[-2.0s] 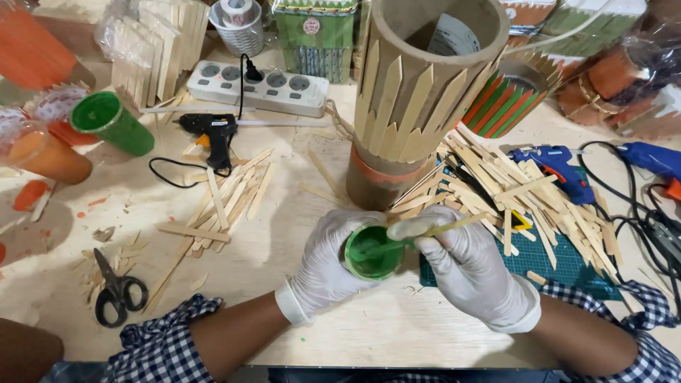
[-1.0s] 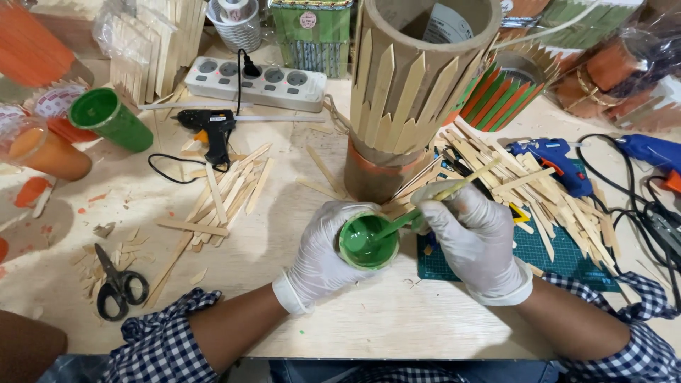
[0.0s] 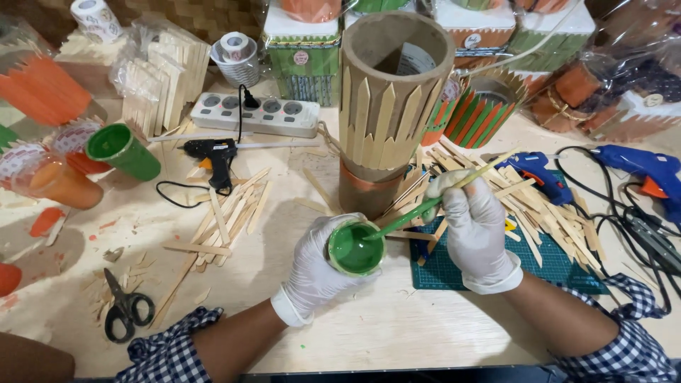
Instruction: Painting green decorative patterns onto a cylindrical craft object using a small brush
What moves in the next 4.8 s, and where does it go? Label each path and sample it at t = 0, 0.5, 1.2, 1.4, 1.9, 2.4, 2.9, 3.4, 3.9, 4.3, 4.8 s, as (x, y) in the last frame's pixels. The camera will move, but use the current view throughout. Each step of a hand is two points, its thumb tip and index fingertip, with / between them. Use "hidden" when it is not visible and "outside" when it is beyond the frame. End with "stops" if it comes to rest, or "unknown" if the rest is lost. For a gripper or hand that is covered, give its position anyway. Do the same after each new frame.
long paintbrush with green end: (442, 196) (569, 140) (541, 142) (542, 142) (548, 147) (536, 148) (539, 157) (547, 164) (526, 161) (543, 169) (562, 172)
right hand: (450, 184)/(429, 196) (591, 140)/(553, 136) (540, 139)/(521, 136) (538, 138)/(525, 133) (548, 144)/(530, 137) (530, 146)/(522, 138) (533, 153)/(526, 146) (534, 167)/(559, 147) (515, 160)/(514, 145) (536, 169)/(539, 151) (540, 174)/(603, 174)

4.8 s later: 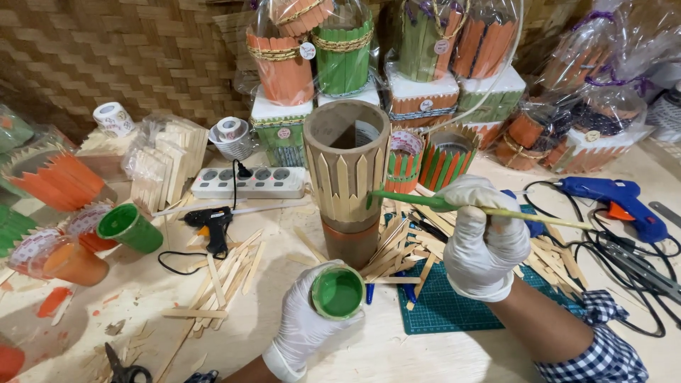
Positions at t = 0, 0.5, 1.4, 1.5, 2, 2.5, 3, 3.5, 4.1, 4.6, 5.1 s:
long paintbrush with green end: (479, 210) (466, 210) (466, 216) (464, 214) (470, 215) (464, 215) (445, 214) (443, 216) (441, 219) (442, 219) (461, 224)
right hand: (470, 212)/(499, 208) (458, 209)/(464, 195) (457, 214)/(470, 200) (454, 212)/(462, 200) (464, 215)/(493, 208) (452, 210)/(446, 203) (432, 208)/(442, 200) (428, 212)/(432, 204) (425, 215)/(425, 205) (428, 215)/(426, 211) (446, 218)/(441, 212)

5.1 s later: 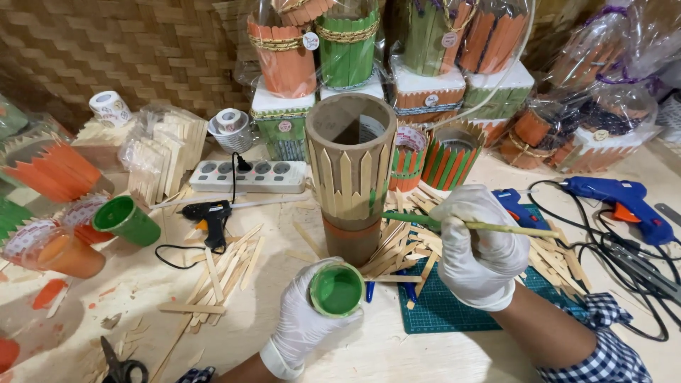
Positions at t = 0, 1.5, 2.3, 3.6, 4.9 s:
long paintbrush with green end: (468, 224) (455, 224) (460, 219) (453, 221) (462, 225)

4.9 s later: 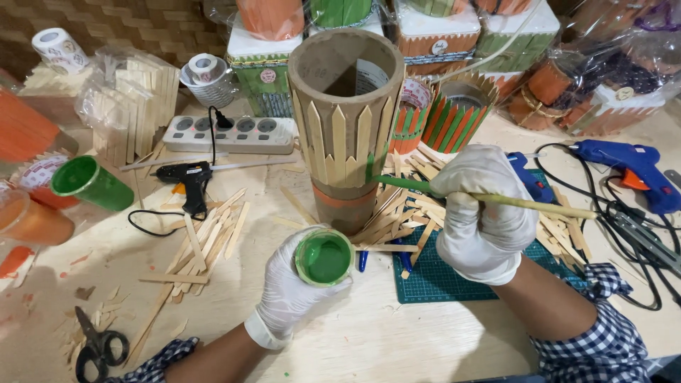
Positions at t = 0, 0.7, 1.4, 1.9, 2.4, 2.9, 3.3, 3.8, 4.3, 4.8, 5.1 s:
long paintbrush with green end: (479, 197) (482, 200) (475, 206) (478, 207) (491, 216) (497, 216) (484, 187) (462, 187) (496, 197) (484, 192) (568, 224)
right hand: (461, 195)/(449, 186) (464, 197)/(479, 191) (454, 206)/(431, 198) (459, 208)/(435, 204) (470, 217)/(442, 211) (481, 217)/(451, 205) (469, 188)/(449, 181) (447, 186)/(438, 179) (482, 196)/(468, 184) (469, 189)/(457, 180) (567, 232)/(579, 211)

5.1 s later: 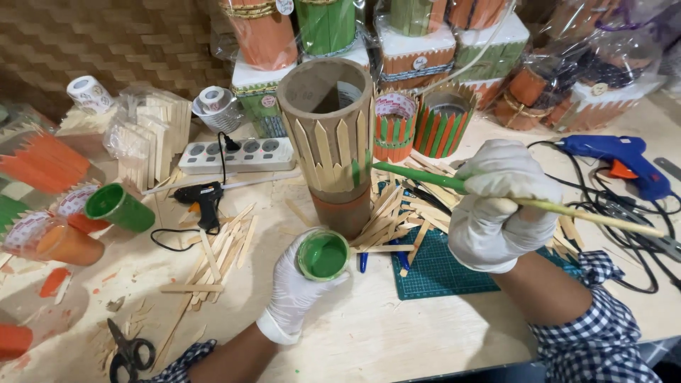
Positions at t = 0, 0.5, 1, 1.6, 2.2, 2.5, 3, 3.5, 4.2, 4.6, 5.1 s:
small cup of green paint: (322, 255) (323, 253) (324, 255) (306, 243) (331, 263) (331, 262) (319, 260) (322, 268) (326, 271) (325, 266) (315, 253)
long paintbrush with green end: (505, 197) (446, 217) (432, 200) (401, 211) (403, 181) (412, 173) (406, 222) (354, 256) (359, 247) (377, 199) (499, 171)
left hand: (350, 272)/(326, 231) (352, 277)/(322, 227) (352, 280)/(325, 228) (332, 271)/(302, 206) (350, 291)/(331, 224) (358, 291)/(334, 228) (351, 273)/(321, 233) (353, 283)/(322, 239) (353, 284)/(324, 242) (349, 278)/(318, 233) (345, 270)/(316, 229)
right hand: (506, 203)/(512, 185) (448, 218)/(434, 209) (427, 200)/(422, 190) (403, 167)/(390, 181) (405, 149)/(397, 169) (413, 138)/(403, 158) (408, 228)/(394, 222) (345, 269)/(333, 261) (351, 252)/(340, 251) (375, 178)/(365, 195) (516, 166)/(547, 146)

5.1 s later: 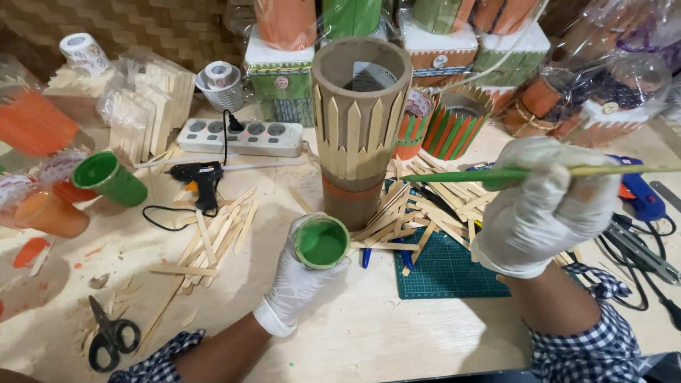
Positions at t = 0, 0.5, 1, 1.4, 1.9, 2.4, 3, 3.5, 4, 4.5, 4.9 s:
long paintbrush with green end: (537, 172) (505, 172) (488, 170) (501, 178) (485, 174) (484, 174) (493, 177) (481, 174) (495, 180) (488, 177) (499, 183)
right hand: (553, 169)/(597, 150) (491, 167)/(535, 174) (477, 166)/(518, 177) (491, 175)/(521, 171) (457, 164)/(460, 158) (459, 160)/(458, 158) (479, 169)/(525, 184) (465, 166)/(505, 172) (481, 173)/(529, 177) (475, 170)/(510, 174) (485, 177)/(504, 166)

